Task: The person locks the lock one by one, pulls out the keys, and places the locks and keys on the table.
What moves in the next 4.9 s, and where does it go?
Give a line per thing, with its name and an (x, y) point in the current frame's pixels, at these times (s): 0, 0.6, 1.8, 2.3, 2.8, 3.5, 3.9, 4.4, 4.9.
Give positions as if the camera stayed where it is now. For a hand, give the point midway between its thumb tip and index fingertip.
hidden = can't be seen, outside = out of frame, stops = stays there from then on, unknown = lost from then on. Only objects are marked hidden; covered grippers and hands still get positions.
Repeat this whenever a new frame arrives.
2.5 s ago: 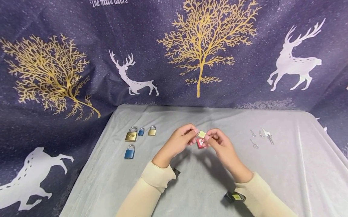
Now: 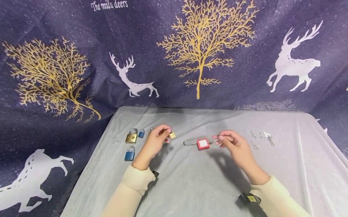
small brass padlock: (172, 135) (155, 143) (147, 154) hidden hidden (147, 154) stops
small silver key on ring: (217, 137) (230, 142) (256, 140) (263, 139) (263, 146) (260, 149) stops
left hand: (170, 131) (154, 139) (146, 151) (152, 143) (168, 137) (187, 143) (188, 144) (188, 146) (191, 147)
right hand: (219, 137) (230, 141) (257, 141) (264, 141) (264, 146) (262, 150) (263, 149) (265, 147) (260, 144)

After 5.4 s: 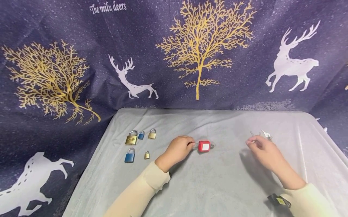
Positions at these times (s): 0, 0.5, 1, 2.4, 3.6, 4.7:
red padlock with white label: (204, 146) (203, 146) (206, 143) (199, 144) (198, 135) (199, 135)
long silver key on ring: (213, 146) (212, 147) hidden (205, 155) (205, 142) (205, 143)
left hand: (194, 145) (195, 144) (198, 140) (191, 126) (193, 126) (194, 127)
right hand: (247, 142) (225, 145) (208, 144) (199, 147) (204, 139) (205, 143)

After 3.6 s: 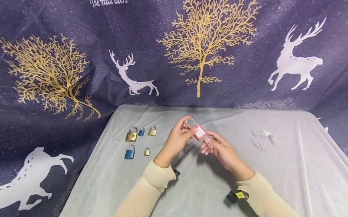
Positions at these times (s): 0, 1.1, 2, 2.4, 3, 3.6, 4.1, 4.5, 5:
red padlock with white label: (199, 133) (200, 133) (193, 129) (191, 129) (184, 128) (174, 137) (165, 146) (164, 149) (163, 149)
long silver key on ring: (206, 140) (206, 141) (202, 140) (203, 140) (214, 136) (232, 135) (244, 137) (256, 137) (269, 142)
left hand: (193, 123) (195, 125) (188, 120) (187, 122) (183, 125) (173, 133) (164, 140) (162, 143) (160, 143)
right hand: (205, 137) (206, 141) (202, 140) (204, 139) (215, 136) (233, 136) (245, 137) (259, 139) (271, 141)

